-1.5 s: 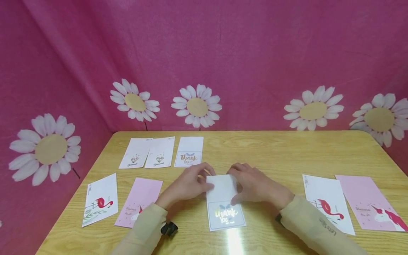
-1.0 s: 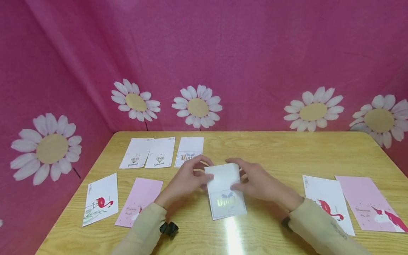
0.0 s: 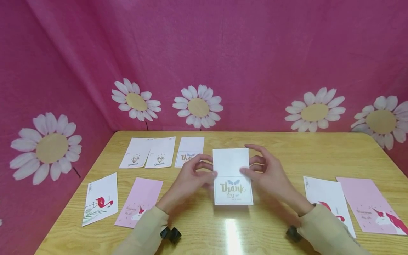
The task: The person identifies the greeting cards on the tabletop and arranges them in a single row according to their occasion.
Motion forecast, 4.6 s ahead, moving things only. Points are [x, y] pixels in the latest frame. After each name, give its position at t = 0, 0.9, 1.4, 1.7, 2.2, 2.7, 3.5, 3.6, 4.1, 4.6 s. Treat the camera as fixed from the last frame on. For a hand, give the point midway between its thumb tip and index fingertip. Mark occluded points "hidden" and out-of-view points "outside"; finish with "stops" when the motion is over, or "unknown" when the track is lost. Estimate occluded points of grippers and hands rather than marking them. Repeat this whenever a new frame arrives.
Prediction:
white Thank You card: [232, 176] [229, 170] [224, 162] [221, 156] [221, 152] [219, 151] [217, 151] stops
left hand: [218, 165] [214, 159] [210, 153] [206, 149] [203, 149] [202, 154] [204, 152] stops
right hand: [243, 157] [244, 161] [238, 153] [235, 147] [234, 143] [230, 142] [228, 143] [228, 143] [226, 145] [226, 147]

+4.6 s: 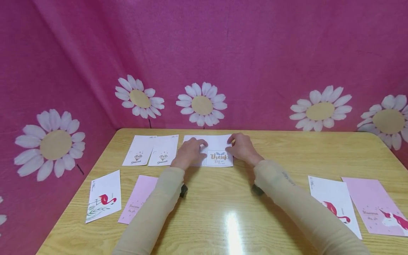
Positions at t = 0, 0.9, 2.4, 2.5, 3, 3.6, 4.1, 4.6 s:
white flamingo card: [105, 196] [105, 196] [105, 196] [105, 196] [105, 196] [113, 193] [137, 199] [171, 204]
pink unicorn card: [140, 197] [140, 197] [140, 197] [140, 197] [140, 197] [140, 197] [166, 200] [204, 208]
left hand: [209, 150] [210, 150] [188, 151] [182, 153] [137, 165] [123, 180] [145, 186] [171, 192]
right hand: [229, 145] [231, 155] [226, 152] [224, 154] [213, 161] [203, 166] [198, 174] [191, 190]

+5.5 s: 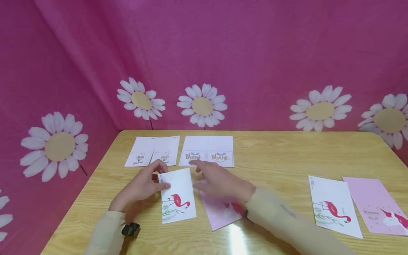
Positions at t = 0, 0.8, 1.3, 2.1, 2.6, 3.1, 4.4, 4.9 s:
white flamingo card: [177, 196] [192, 173] [214, 171] [238, 164] [246, 156] [253, 150] [256, 151] [256, 153]
left hand: [173, 177] [185, 163] [206, 168] [228, 157] [233, 151] [239, 147] [242, 156] [241, 158]
right hand: [195, 171] [205, 161] [226, 161] [253, 157] [260, 149] [266, 145] stops

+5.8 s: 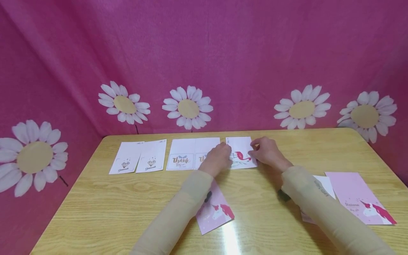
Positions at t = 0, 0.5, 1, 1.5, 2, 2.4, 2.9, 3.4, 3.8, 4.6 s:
white flamingo card: [325, 187] [325, 187] [325, 187] [325, 187] [325, 187] [325, 187] [325, 187] [325, 187] [325, 187] [324, 201]
left hand: [230, 159] [231, 159] [229, 159] [228, 158] [235, 153] [246, 157] [263, 166] [284, 173] [291, 176] [296, 182]
right hand: [250, 148] [250, 155] [245, 153] [245, 150] [251, 150] [261, 152] [286, 159] [307, 167] [316, 179] [319, 185]

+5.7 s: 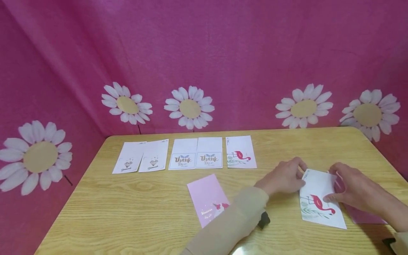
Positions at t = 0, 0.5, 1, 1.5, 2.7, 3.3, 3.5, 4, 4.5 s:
white flamingo card: [321, 198] [319, 194] [315, 178] [304, 172] [279, 155] [275, 149] [274, 149] [269, 148] [269, 149]
left hand: [304, 175] [302, 171] [295, 159] [284, 153] [261, 142] [252, 153] stops
right hand: [323, 184] [325, 175] [326, 160] [316, 157] [292, 142] [285, 137] [283, 136] [275, 137] [275, 138]

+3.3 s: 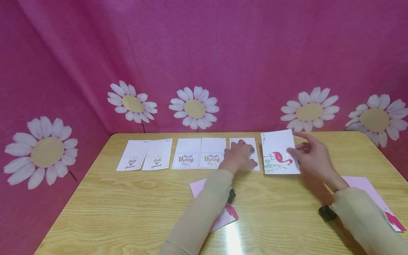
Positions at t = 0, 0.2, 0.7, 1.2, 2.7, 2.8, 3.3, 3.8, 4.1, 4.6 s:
white flamingo card: [280, 152] [279, 151] [274, 151] stops
right hand: [289, 140] [287, 139] [280, 139] [279, 140] [273, 154] stops

